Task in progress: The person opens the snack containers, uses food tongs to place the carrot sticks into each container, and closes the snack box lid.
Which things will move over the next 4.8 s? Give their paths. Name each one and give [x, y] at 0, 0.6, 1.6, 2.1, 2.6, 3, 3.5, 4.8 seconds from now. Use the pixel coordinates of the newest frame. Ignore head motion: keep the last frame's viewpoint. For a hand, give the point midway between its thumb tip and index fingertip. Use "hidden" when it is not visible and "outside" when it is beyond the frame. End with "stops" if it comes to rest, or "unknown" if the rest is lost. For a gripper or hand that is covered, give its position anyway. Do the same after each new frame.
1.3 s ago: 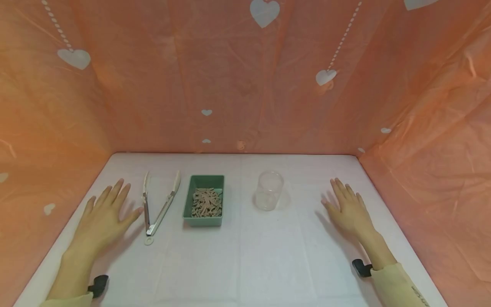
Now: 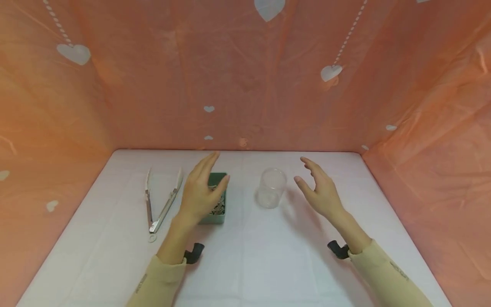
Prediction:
clear round lid: [273, 177] [273, 177] [274, 177] [278, 173] [280, 175] [280, 176] [278, 178] [278, 186]
left hand: [221, 164] [259, 179] [266, 184] [270, 180] [270, 181] [270, 182] [268, 184] [271, 191]
right hand: [296, 168] [274, 177] [274, 180] [278, 176] [275, 175] [275, 176] [274, 178] [269, 184]

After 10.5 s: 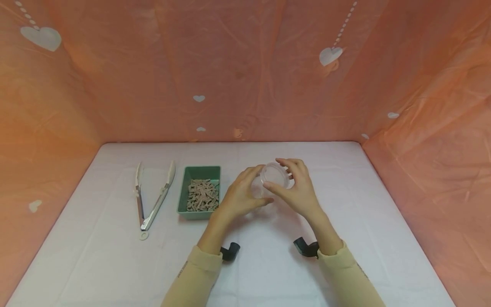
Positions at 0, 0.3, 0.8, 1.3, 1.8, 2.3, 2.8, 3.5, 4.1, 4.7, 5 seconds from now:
clear round lid: [275, 176] [274, 176] [274, 175] [277, 170] [292, 162] [308, 168] [311, 182] [310, 186] stops
left hand: [267, 184] [266, 183] [265, 183] [266, 182] [264, 182] [263, 185] [263, 187] [263, 189] [259, 185] [213, 157] [172, 158]
right hand: [268, 173] [267, 174] [269, 175] [273, 171] [287, 162] [301, 167] [306, 179] [306, 185] [299, 177] [273, 176] [264, 181]

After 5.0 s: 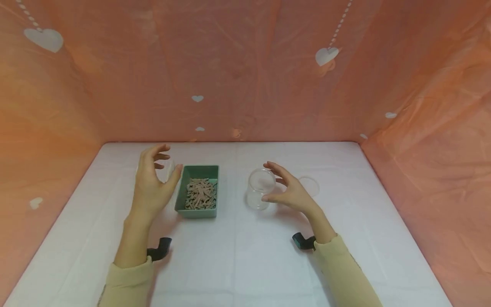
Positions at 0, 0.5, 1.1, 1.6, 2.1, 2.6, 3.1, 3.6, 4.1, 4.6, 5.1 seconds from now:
white-tipped metal tongs: [150, 198] [150, 198] [150, 198] [150, 198] [151, 197] [145, 190] [139, 177] [152, 175] [163, 186] [168, 191] [176, 192]
left hand: [170, 156] [136, 171] [145, 189] [148, 198] [144, 201] [138, 194] [129, 179] [138, 183] [153, 191] [157, 196] [164, 193]

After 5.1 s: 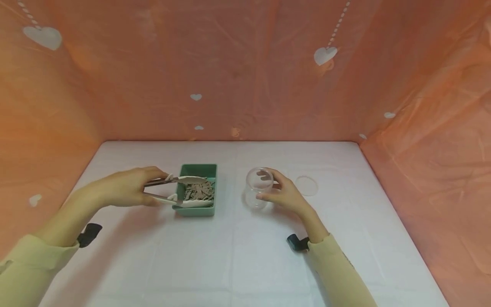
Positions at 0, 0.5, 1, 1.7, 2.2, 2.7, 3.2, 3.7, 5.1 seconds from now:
white-tipped metal tongs: [173, 190] [173, 190] [173, 190] [171, 188] [167, 184] [166, 180] [184, 168] [221, 166] [227, 173]
bunch of brown snack sticks: hidden [200, 190] [201, 190] [202, 184] [201, 179] [202, 171] [225, 157] [260, 159] [259, 172]
left hand: [161, 192] [161, 192] [159, 194] [154, 192] [149, 190] [149, 186] [169, 174] [203, 172] [209, 175]

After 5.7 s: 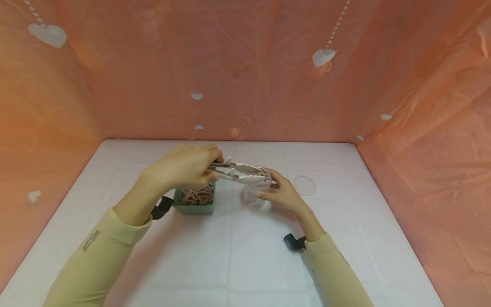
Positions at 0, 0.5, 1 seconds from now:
bunch of brown snack sticks: [259, 175] [255, 198] [255, 198]

